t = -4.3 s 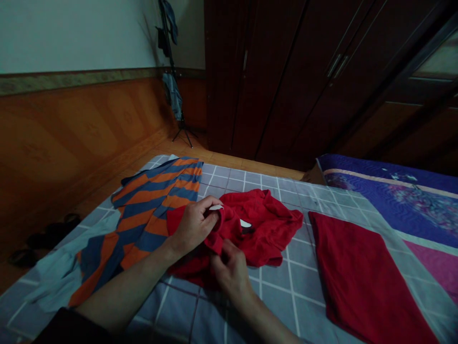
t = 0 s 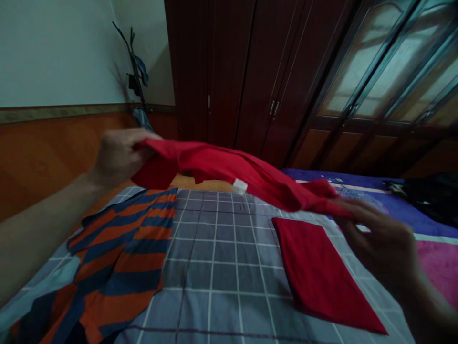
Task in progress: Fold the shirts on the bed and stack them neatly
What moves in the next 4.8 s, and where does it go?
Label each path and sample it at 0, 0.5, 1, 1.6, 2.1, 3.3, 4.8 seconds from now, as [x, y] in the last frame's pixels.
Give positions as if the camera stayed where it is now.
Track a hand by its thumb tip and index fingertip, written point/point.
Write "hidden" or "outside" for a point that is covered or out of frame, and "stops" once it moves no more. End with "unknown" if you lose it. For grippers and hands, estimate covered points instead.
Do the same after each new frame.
red T-shirt with cartoon eyes: [229, 170] [220, 263] [220, 261] [220, 249] [219, 245] [219, 244] [222, 239]
orange and blue striped shirt: [122, 253] [122, 253] [142, 226] [156, 207] stops
left hand: [158, 143]/[166, 141] [142, 287]/[154, 266] unknown

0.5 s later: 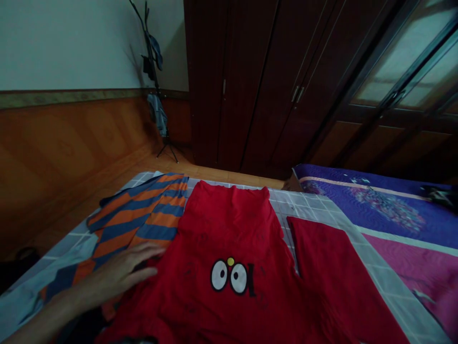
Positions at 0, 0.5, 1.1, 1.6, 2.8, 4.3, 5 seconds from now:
red T-shirt with cartoon eyes: [229, 258] [229, 256] [229, 242] [228, 238] [228, 237] [232, 234] [232, 238]
orange and blue striped shirt: [129, 229] [138, 213] [142, 206] stops

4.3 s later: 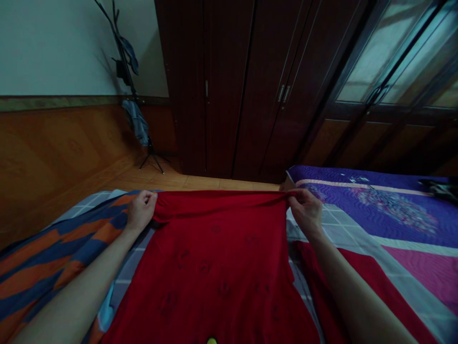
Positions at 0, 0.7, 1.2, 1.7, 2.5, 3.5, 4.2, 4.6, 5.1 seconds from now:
red T-shirt with cartoon eyes: [216, 277] [218, 281] [215, 278] [211, 283] [215, 281] [214, 279] [212, 311] [208, 316] [204, 316]
left hand: [158, 195]/[156, 199] [170, 212]/[176, 196] [162, 197]/[162, 195] [164, 201]/[162, 198] [160, 205]/[161, 199] [169, 202]/[166, 203] [157, 234]/[153, 219] [126, 308]/[135, 271] [111, 307]/[132, 268]
right hand: [286, 198]/[283, 196] [273, 205]/[273, 208] [268, 203]/[269, 208] [270, 205]/[272, 211] [272, 207]/[269, 203] [271, 208]/[270, 205] [292, 257]/[289, 253] [304, 286]/[303, 293] [304, 297]/[294, 276]

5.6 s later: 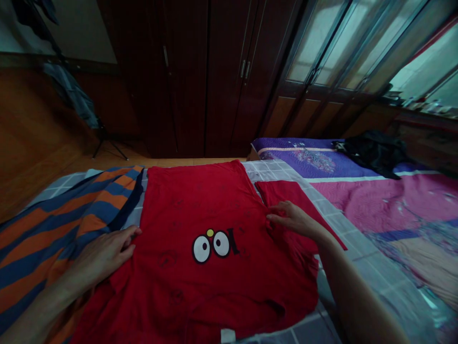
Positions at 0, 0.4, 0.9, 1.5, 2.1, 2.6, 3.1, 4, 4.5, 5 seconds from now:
red T-shirt with cartoon eyes: [204, 237] [206, 234] [205, 234] [206, 226] [208, 228] [209, 227] [209, 226] [209, 227] [212, 226] [208, 228]
left hand: [135, 243]/[141, 236] [137, 244]/[141, 236] [136, 242]/[139, 237] [263, 269]/[272, 260] [285, 330]/[292, 325] [282, 275]/[292, 260] [285, 252]/[278, 222] [266, 242]/[275, 238] [282, 258]/[285, 254] [287, 281]/[290, 250]
right hand: [267, 217]/[267, 217] [294, 226]/[298, 236] [297, 256]/[311, 265] [330, 273]/[326, 272] [327, 289]/[317, 281] [325, 287]/[317, 288] [280, 315]/[265, 294] [315, 323]/[308, 325] [307, 308]/[296, 309] [285, 314]/[282, 318]

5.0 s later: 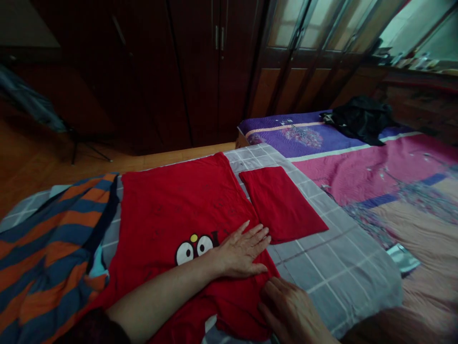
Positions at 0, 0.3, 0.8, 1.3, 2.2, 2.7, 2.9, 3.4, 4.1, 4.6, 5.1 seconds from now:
red T-shirt with cartoon eyes: [188, 234] [183, 243] [193, 237] [190, 236] [193, 233] [188, 235] [190, 235] [192, 234] [195, 232] [192, 236] [188, 240]
left hand: [269, 274]/[272, 241] [218, 229]/[224, 205] [73, 309]/[68, 317] [82, 303]/[86, 306] [49, 328]/[83, 298] [54, 322]/[62, 324] [97, 325]/[81, 334] [64, 327]/[83, 297] outside outside outside
right hand: [268, 304]/[265, 308] [243, 286]/[237, 291] outside outside outside outside outside outside outside outside outside

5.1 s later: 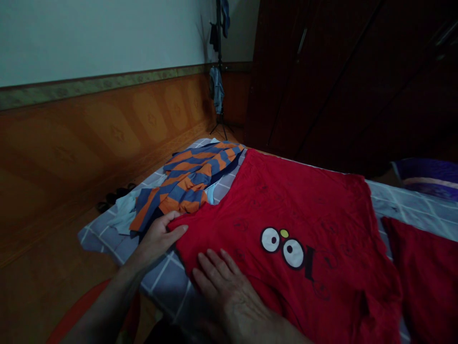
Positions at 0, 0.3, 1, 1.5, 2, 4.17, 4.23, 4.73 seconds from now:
red T-shirt with cartoon eyes: [288, 231] [288, 232] [287, 233] [286, 232] [286, 232] [284, 236] [284, 236] [287, 247]
left hand: [189, 225]/[187, 226] [210, 247]/[212, 248] [216, 271]/[221, 270] [234, 242]/[241, 233] [239, 241]/[245, 212] [189, 268]/[219, 268] [189, 264]/[221, 268] [178, 266]/[201, 268]
right hand: [202, 328]/[193, 275] [195, 330]/[190, 286] [199, 318]/[207, 320] [197, 319]/[208, 316] [205, 323]/[212, 318] outside outside outside

